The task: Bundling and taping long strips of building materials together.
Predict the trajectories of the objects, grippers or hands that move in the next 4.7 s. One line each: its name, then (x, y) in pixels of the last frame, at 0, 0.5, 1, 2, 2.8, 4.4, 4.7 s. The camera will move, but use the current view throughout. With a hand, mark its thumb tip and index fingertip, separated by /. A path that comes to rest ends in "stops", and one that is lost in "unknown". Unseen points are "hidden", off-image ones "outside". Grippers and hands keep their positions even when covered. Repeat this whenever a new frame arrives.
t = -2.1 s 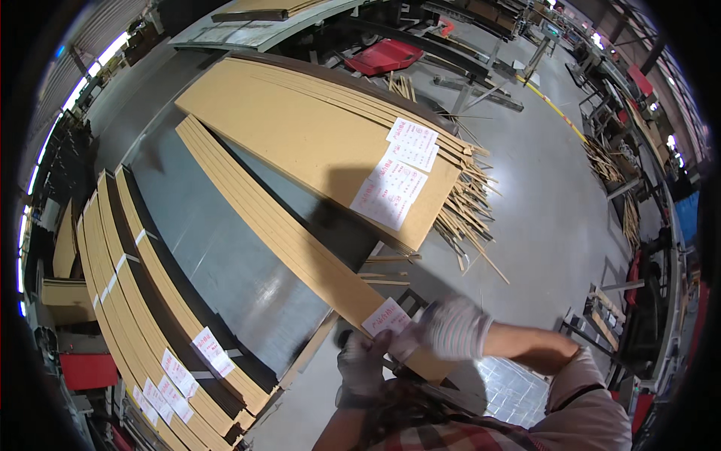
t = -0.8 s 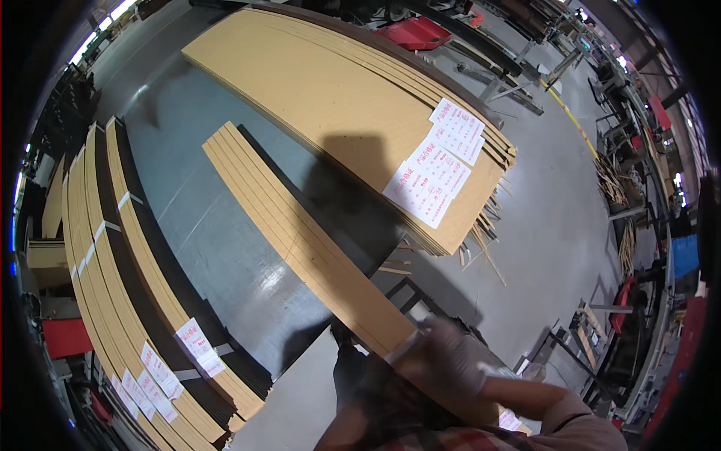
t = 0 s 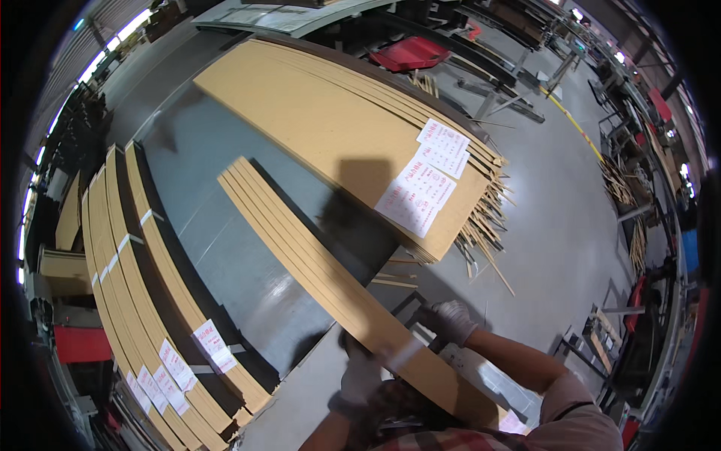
bundle of long tan strips: (338, 295) (449, 389) (423, 377) (482, 421) outside (213, 283) (189, 233)
roll of white tape: (426, 329) (442, 330) hidden hidden (602, 425) hidden hidden
left hand: (395, 359)/(379, 340) (405, 378)/(389, 369) (412, 357)/(414, 344) (396, 341)/(392, 328) (377, 431)/(368, 413) (364, 392)/(357, 375) (309, 366)/(304, 360)
right hand: (423, 330)/(425, 318) (423, 374)/(430, 344) (426, 356)/(419, 337) (484, 309)/(481, 308) outside/(590, 446) (497, 380)/(486, 366) (511, 340)/(505, 339)

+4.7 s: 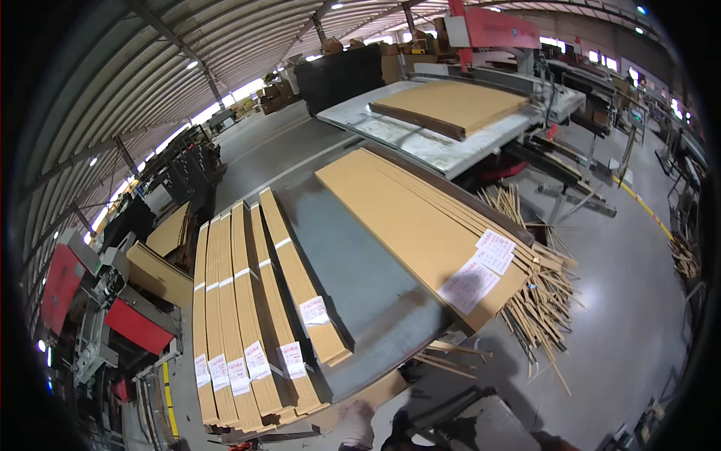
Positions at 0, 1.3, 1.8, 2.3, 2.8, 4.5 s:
bundle of long tan strips: (394, 237) (409, 261) (443, 272) (411, 295) (417, 260) (445, 303)
roll of white tape: hidden hidden (522, 352) (509, 347) hidden (460, 389)
left hand: (359, 404)/(357, 400) (452, 333)/(442, 329) (495, 375)/(487, 372) (472, 391)/(476, 384) (468, 354)/(477, 354) (439, 374)/(456, 375)
right hand: (545, 420)/(540, 420) (493, 337)/(481, 335) (511, 384)/(499, 373) (495, 365)/(496, 360) (484, 366)/(484, 348) (473, 381)/(484, 365)

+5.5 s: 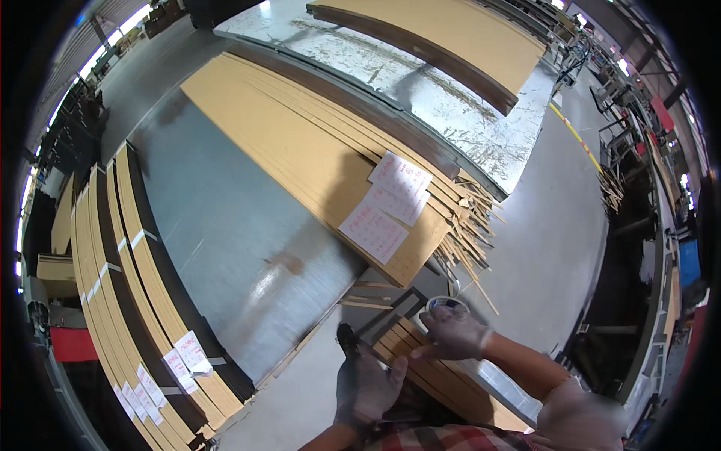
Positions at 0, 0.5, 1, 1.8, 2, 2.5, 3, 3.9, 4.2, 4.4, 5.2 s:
bundle of long tan strips: (451, 383) (451, 384) (424, 371) (473, 398) (459, 424) outside outside (121, 275) (116, 251) (120, 272) (120, 267)
roll of white tape: (444, 312) (424, 317) (405, 371) hidden hidden hidden hidden hidden hidden hidden hidden
left hand: (393, 355)/(373, 341) (404, 346)/(409, 343) (385, 366)/(390, 363) (400, 339)/(394, 322) (344, 367)/(364, 361) (380, 419)/(379, 406) (320, 420)/(330, 410) (101, 252)/(114, 242) (115, 261)/(129, 248) (107, 257)/(122, 246) (120, 275)/(124, 272)
right hand: (422, 354)/(426, 323) (426, 338)/(416, 327) (397, 370)/(415, 342) (578, 440)/(581, 436) (559, 433)/(560, 429) outside outside (176, 362)/(183, 341) (240, 414)/(236, 379) (194, 387)/(203, 359) (227, 405)/(240, 374)

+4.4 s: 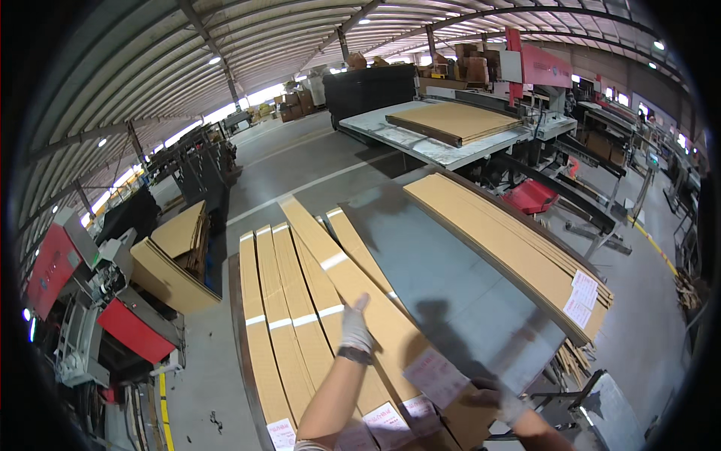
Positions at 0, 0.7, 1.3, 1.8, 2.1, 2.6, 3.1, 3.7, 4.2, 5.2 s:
bundle of long tan strips: (377, 316) (376, 311) (399, 319) stops
bundle of long tan strips: (496, 254) (496, 254) (496, 254) (494, 284) (501, 299) (533, 302) (491, 329) (516, 318) (527, 346) (531, 336)
roll of white tape: hidden hidden hidden hidden hidden (592, 378) hidden hidden (576, 358) (561, 393)
left hand: (364, 297)/(366, 296) (382, 318)/(359, 319) (477, 351)/(480, 338) (556, 335)/(551, 332) (549, 368)/(539, 363) (580, 396)/(573, 395) (538, 408)/(535, 404) (559, 373)/(548, 380) (569, 392)/(548, 397) (542, 381)/(555, 398)
right hand: (470, 413)/(462, 397) (471, 436)/(473, 416) (582, 356)/(578, 361) (562, 349)/(551, 347) (567, 375)/(559, 376) (592, 395)/(583, 393) (565, 392)/(569, 381) (578, 379)/(578, 373) (567, 375)/(563, 362) (561, 395)/(567, 378)

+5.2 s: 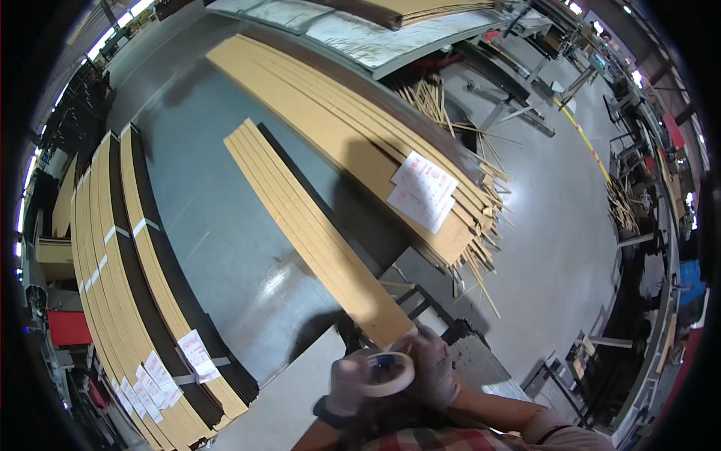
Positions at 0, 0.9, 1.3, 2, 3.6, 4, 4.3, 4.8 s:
bundle of long tan strips: (336, 271) (428, 365) (486, 373) (406, 339) (116, 278) (60, 164) stops
bundle of long tan strips: (327, 143) (327, 143) (327, 143) (327, 143) (327, 143) (318, 134) (268, 127) (218, 97)
roll of white tape: (384, 373) hidden hidden (393, 388) hidden hidden hidden hidden
left hand: (345, 355)/(380, 372) (393, 352)/(388, 343) (423, 416)/(413, 411) (384, 380)/(393, 384) outside (402, 216)/(374, 187) (331, 166)/(315, 147) (266, 112)/(257, 109)
right hand: (391, 368)/(401, 344) (392, 328)/(401, 305) (461, 385)/(447, 377) (401, 387)/(416, 359) (174, 311)/(186, 311) (443, 254)/(435, 261) (377, 219)/(363, 216) (285, 158)/(287, 164)

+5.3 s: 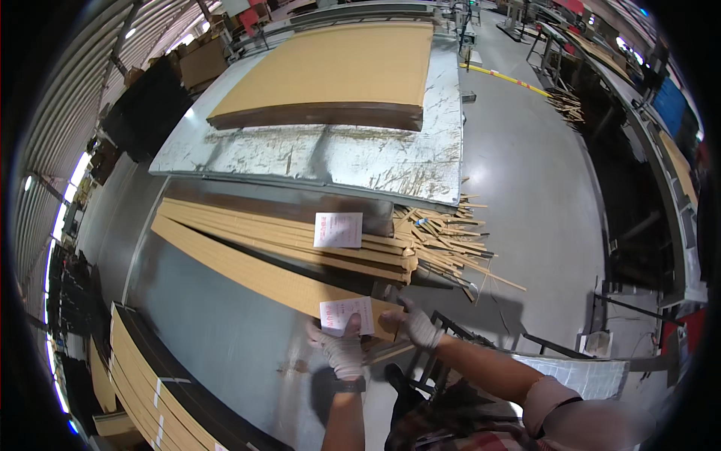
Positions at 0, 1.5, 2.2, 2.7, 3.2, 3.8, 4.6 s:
bundle of long tan strips: (268, 281) (301, 329) (352, 349) (376, 363) (355, 351) (360, 365) (439, 416)
roll of white tape: hidden (425, 412) (436, 366) (441, 333) (379, 421) (439, 347) (394, 359)
left hand: (351, 314)/(314, 318) (400, 411)/(409, 402) (442, 393)/(430, 383) (410, 409)/(408, 411) (358, 422)/(381, 414) (388, 382)/(370, 370) (391, 404)/(367, 395)
right hand: (386, 310)/(386, 303) (425, 406)/(429, 380) (408, 356)/(406, 338) (434, 357)/(426, 356) (415, 402)/(414, 383) (427, 350)/(431, 346) (377, 402)/(385, 363)

